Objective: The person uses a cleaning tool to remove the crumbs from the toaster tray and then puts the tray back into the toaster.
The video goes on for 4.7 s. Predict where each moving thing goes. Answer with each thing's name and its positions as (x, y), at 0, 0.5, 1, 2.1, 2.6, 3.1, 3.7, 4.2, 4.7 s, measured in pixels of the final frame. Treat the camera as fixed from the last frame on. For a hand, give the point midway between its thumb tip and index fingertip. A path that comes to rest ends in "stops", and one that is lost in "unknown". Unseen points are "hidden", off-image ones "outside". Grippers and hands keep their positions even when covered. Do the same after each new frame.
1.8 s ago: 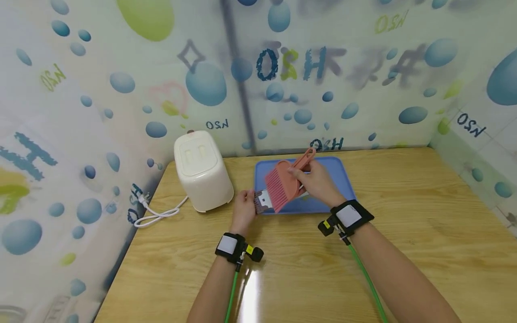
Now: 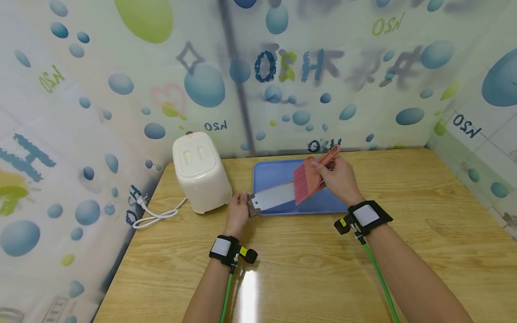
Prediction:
pink hand brush: (311, 175) (314, 175) (314, 168) (278, 183) (282, 185) (289, 182) (298, 180) (307, 178) (314, 176)
metal toaster crumb tray: (273, 196) (274, 195) (273, 194) (291, 198) (264, 202) (266, 201) (273, 199) stops
left hand: (253, 195) (253, 194) (253, 193) (263, 193) (261, 193) (258, 194) (257, 194) (255, 194) (253, 194)
right hand: (321, 163) (326, 162) (326, 155) (288, 172) (292, 173) (299, 170) (308, 167) (317, 165) (325, 162)

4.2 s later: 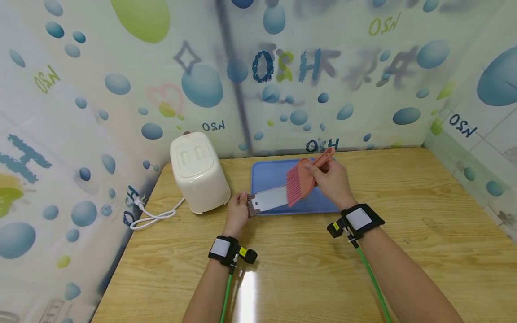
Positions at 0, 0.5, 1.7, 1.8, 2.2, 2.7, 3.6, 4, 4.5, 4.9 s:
pink hand brush: (305, 178) (311, 175) (284, 177) (280, 178) (275, 184) (279, 186) (298, 181) (304, 178) (311, 178) (314, 179)
metal toaster crumb tray: (273, 197) (273, 196) (275, 200) (282, 197) (288, 198) (258, 204) (271, 197) stops
right hand: (314, 165) (322, 162) (294, 165) (290, 168) (286, 173) (292, 173) (307, 168) (315, 166) (321, 165) (325, 165)

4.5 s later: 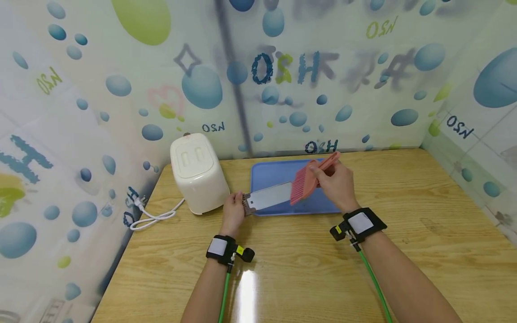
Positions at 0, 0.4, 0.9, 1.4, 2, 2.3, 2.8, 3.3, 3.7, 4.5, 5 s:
pink hand brush: (309, 179) (312, 179) (309, 172) (280, 181) (278, 184) (284, 184) (293, 181) (300, 179) (305, 178) (307, 180) (309, 181)
metal toaster crumb tray: (270, 196) (269, 196) (271, 197) (289, 197) (292, 198) (262, 202) (268, 199) stops
left hand: (249, 194) (248, 194) (251, 194) (260, 192) (260, 193) (258, 194) (257, 193) (255, 194) (252, 193) (248, 192) (248, 192)
right hand: (320, 165) (324, 165) (321, 159) (291, 170) (290, 173) (295, 172) (304, 170) (311, 167) (317, 165) (320, 168) (323, 169)

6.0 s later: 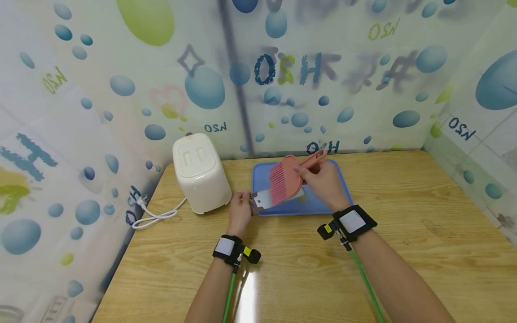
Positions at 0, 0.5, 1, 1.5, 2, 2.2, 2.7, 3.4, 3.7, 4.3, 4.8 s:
pink hand brush: (292, 177) (278, 187) (282, 189) (288, 187) (295, 186) (300, 185) (307, 183) (308, 182) (308, 182) (310, 182) (314, 177)
metal toaster crumb tray: (268, 198) (295, 198) (260, 203) (264, 202) (269, 200) (271, 201) (271, 199) (269, 197) stops
right hand: (303, 166) (290, 175) (294, 176) (300, 175) (307, 174) (311, 172) (318, 171) (320, 169) (322, 170) (324, 170) (330, 163)

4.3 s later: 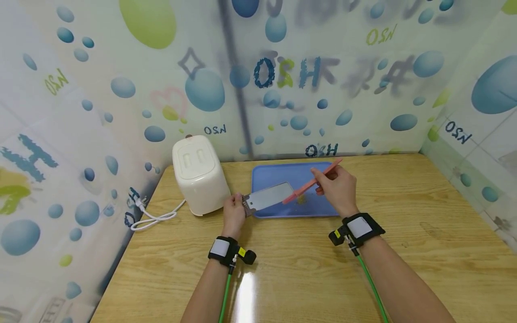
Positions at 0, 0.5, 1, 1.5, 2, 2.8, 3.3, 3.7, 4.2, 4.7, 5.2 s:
pink hand brush: (309, 184) (313, 179) (295, 176) (277, 190) (282, 190) (289, 189) (297, 187) (301, 187) (304, 185) stops
metal toaster crumb tray: (269, 197) (269, 197) (269, 200) (258, 207) (259, 206) (265, 204) (270, 203) (271, 202) (270, 200) stops
right hand: (322, 172) (329, 166) (305, 165) (288, 177) (293, 178) (301, 176) (307, 175) (312, 174) (316, 172) (318, 174) (320, 175)

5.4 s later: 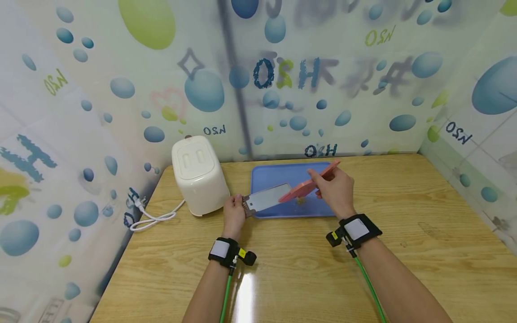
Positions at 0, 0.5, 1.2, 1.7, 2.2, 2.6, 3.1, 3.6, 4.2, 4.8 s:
pink hand brush: (305, 187) (309, 185) (293, 176) (277, 189) (282, 189) (289, 189) (297, 188) (306, 186) (311, 184) (316, 183)
metal toaster crumb tray: (268, 198) (269, 198) (272, 201) (257, 207) (260, 207) (265, 205) (271, 204) stops
right hand: (320, 175) (323, 173) (305, 168) (289, 178) (294, 178) (300, 178) (309, 177) (318, 175) (323, 174) (327, 173)

